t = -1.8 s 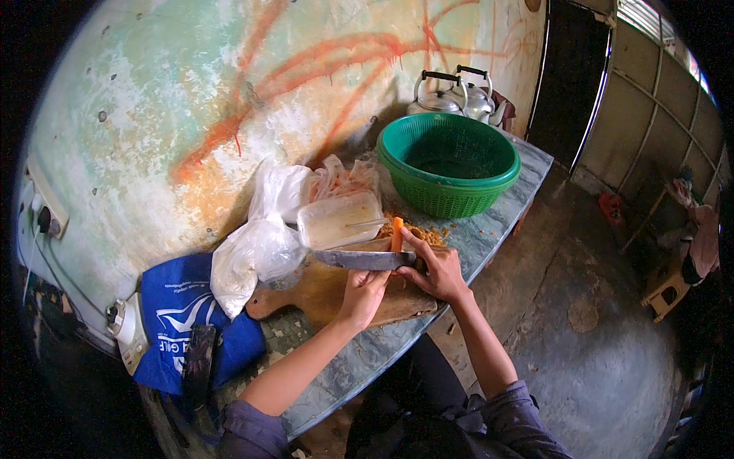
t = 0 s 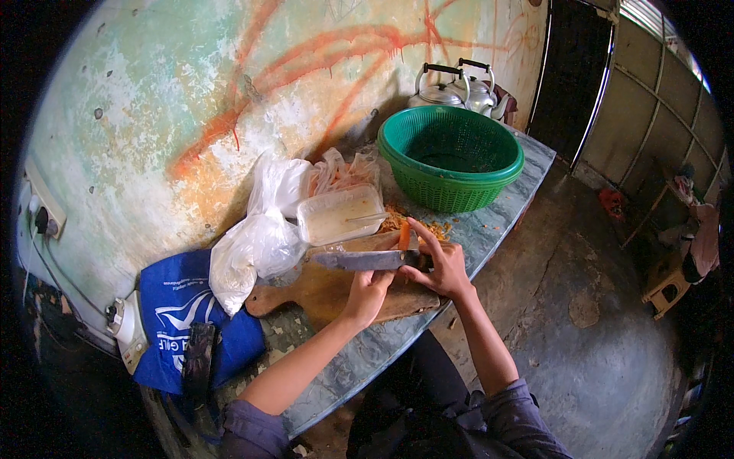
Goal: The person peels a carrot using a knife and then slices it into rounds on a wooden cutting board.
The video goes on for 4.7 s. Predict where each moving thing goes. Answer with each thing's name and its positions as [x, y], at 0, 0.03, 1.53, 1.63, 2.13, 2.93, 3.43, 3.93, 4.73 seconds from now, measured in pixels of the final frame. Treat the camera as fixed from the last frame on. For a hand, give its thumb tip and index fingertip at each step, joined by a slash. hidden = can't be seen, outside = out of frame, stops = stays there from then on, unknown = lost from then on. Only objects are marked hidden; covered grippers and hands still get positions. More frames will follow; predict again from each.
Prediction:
orange carrot: [404, 243] [405, 243] [400, 244] [399, 245] [411, 256] [398, 246] [392, 245] stops
kitchen knife with black handle: [382, 260] [384, 258] [379, 260] [378, 263] [390, 243] [377, 263] stops
left hand: [396, 269]/[394, 241] [396, 269]/[395, 243] [392, 266]/[398, 251] [393, 265]/[397, 244] [399, 266]/[409, 263] [391, 262]/[399, 250] [386, 261]/[391, 244] [390, 260]/[397, 240] [382, 258]/[389, 247]
right hand: [401, 271]/[414, 217] [402, 270]/[415, 217] [399, 270]/[410, 219] [398, 272]/[409, 219] [405, 263]/[420, 222] [399, 272]/[411, 218] [398, 271]/[406, 217] [400, 271]/[405, 220] [400, 273]/[400, 225]

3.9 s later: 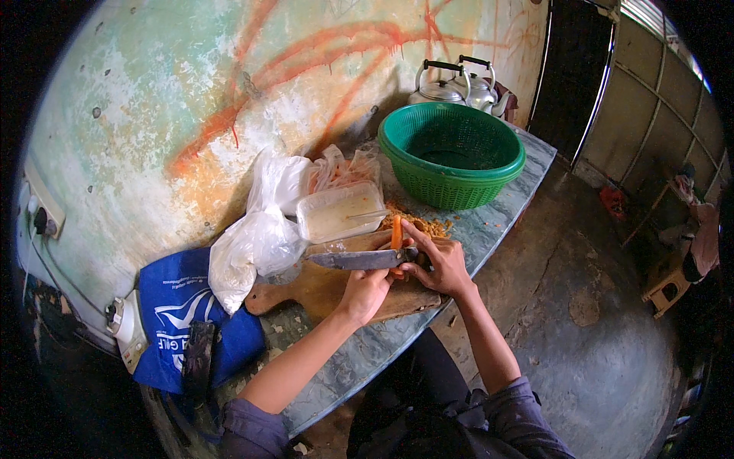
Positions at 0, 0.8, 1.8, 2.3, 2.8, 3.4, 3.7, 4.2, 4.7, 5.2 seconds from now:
left hand: [391, 257]/[398, 237] [383, 255]/[390, 244] [381, 255]/[389, 247] [371, 250]/[385, 248] [374, 256]/[388, 251] [383, 257]/[387, 250] [388, 258]/[391, 252] [387, 257]/[390, 252] [389, 260]/[393, 253] [384, 256]/[388, 252]

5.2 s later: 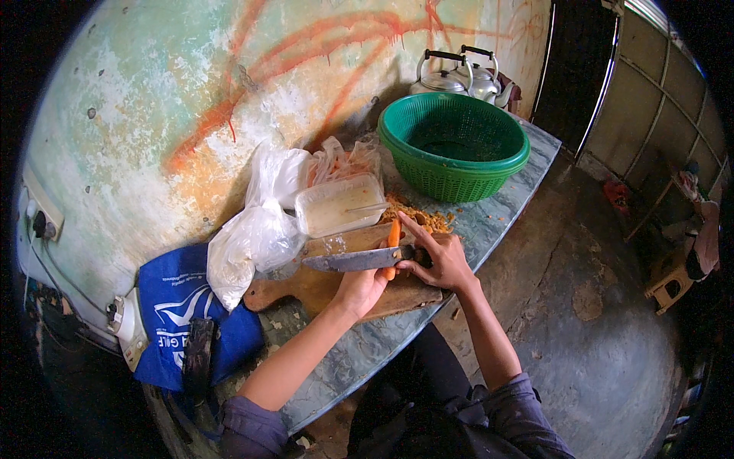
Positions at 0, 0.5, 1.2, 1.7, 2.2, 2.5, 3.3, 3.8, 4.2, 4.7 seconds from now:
orange carrot: [392, 248] [392, 248] [393, 248] [401, 257] [392, 251] [396, 253] [393, 253] [401, 260] [392, 253] [391, 253]

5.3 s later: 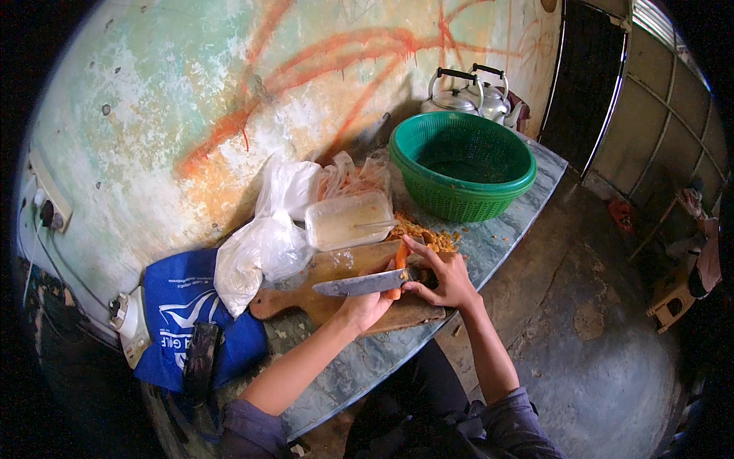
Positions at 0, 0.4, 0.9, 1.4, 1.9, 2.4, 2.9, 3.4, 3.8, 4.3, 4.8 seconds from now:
kitchen knife with black handle: [383, 281] [380, 276] [381, 280] [381, 279] [386, 261] [384, 268] [389, 247] [405, 237] [416, 244] [436, 236] [431, 231]
left hand: [388, 264]/[398, 259] [389, 271]/[397, 261] [385, 261]/[394, 251] [386, 267]/[395, 253] [397, 273]/[405, 262] [395, 272]/[400, 264] [394, 265]/[400, 261] [399, 264]/[408, 257] [401, 263]/[411, 255] [400, 263]/[409, 256] [405, 252]/[409, 248]
right hand: [404, 287]/[407, 237] [405, 284]/[409, 238] [402, 288]/[408, 231] [402, 287]/[406, 233] [410, 275]/[416, 241] [409, 277]/[411, 242] [412, 262]/[423, 239] [428, 245]/[442, 249] [445, 238]/[455, 251] [453, 238]/[464, 243] [445, 244]/[451, 259]

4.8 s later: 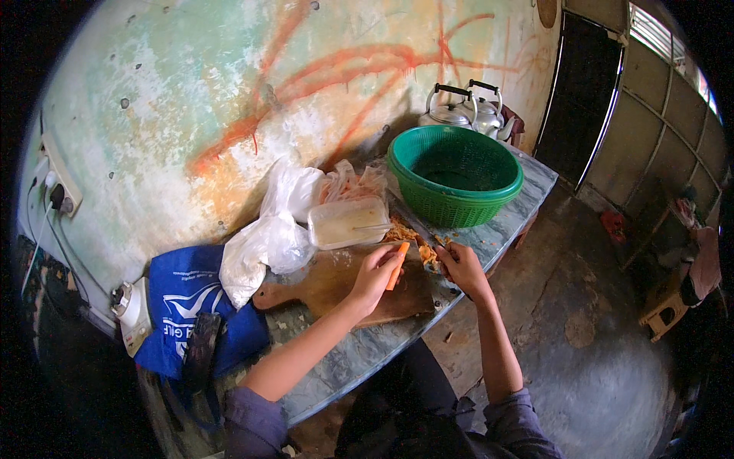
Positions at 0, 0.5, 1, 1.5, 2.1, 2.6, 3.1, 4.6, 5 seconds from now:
orange carrot: [397, 265] [408, 246] [391, 257] [352, 255] [372, 260] [385, 253] [393, 247] [387, 259] [386, 260]
kitchen knife with black handle: [425, 235] [419, 232] [434, 236] [427, 315] [445, 289] [399, 227] [401, 220] [377, 268] [374, 268]
left hand: [401, 253]/[405, 250] [412, 247]/[410, 243] [392, 242]/[395, 244] [346, 244]/[352, 242] [368, 249]/[368, 239] [378, 255]/[373, 246] [371, 253]/[376, 244] [382, 258]/[385, 235] [383, 261]/[388, 237]
right hand: [438, 247]/[444, 261] [415, 253]/[430, 258] [437, 257]/[446, 246] [453, 328]/[451, 315] [467, 310]/[469, 300] [406, 261]/[415, 248] [403, 250]/[409, 232] [398, 278]/[402, 231] [398, 277]/[403, 234]

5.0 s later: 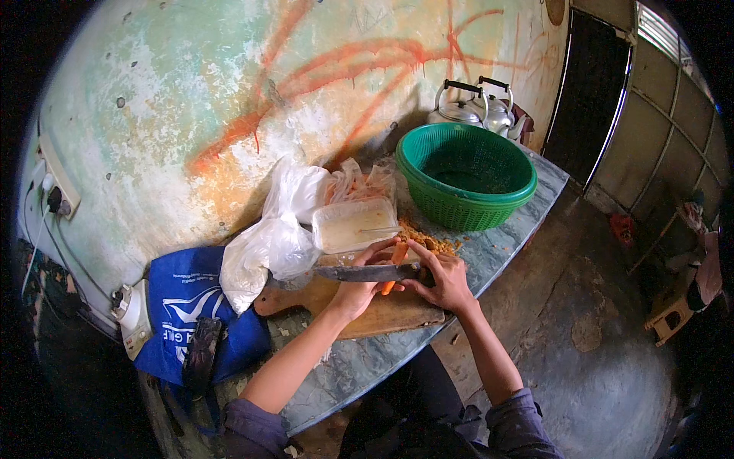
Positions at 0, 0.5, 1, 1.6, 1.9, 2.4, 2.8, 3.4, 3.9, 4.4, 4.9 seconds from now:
orange carrot: [395, 265] [396, 266] [399, 271] [402, 279] [401, 286] [398, 271] [401, 272] [389, 268] [395, 263] [402, 280] [396, 263]
kitchen knife with black handle: [382, 273] [383, 275] [384, 272] [386, 265] [391, 256] [402, 236] [409, 241] [389, 242] [381, 266] [387, 254] [381, 272]
left hand: [392, 266]/[397, 241] [392, 265]/[395, 242] [396, 271]/[398, 244] [401, 274]/[403, 249] [402, 274]/[406, 262] [396, 264]/[398, 245] [400, 267]/[401, 246] [385, 259]/[385, 238] [392, 265]/[391, 236] [399, 272]/[401, 256] [393, 264]/[393, 239]
right hand: [407, 283]/[414, 238] [407, 285]/[412, 237] [408, 281]/[415, 240] [410, 278]/[418, 246] [413, 274]/[420, 248] [420, 253]/[441, 247] [439, 236]/[450, 252] [414, 261]/[423, 224] [406, 277]/[408, 231] [410, 270]/[413, 240] [407, 279]/[409, 236]

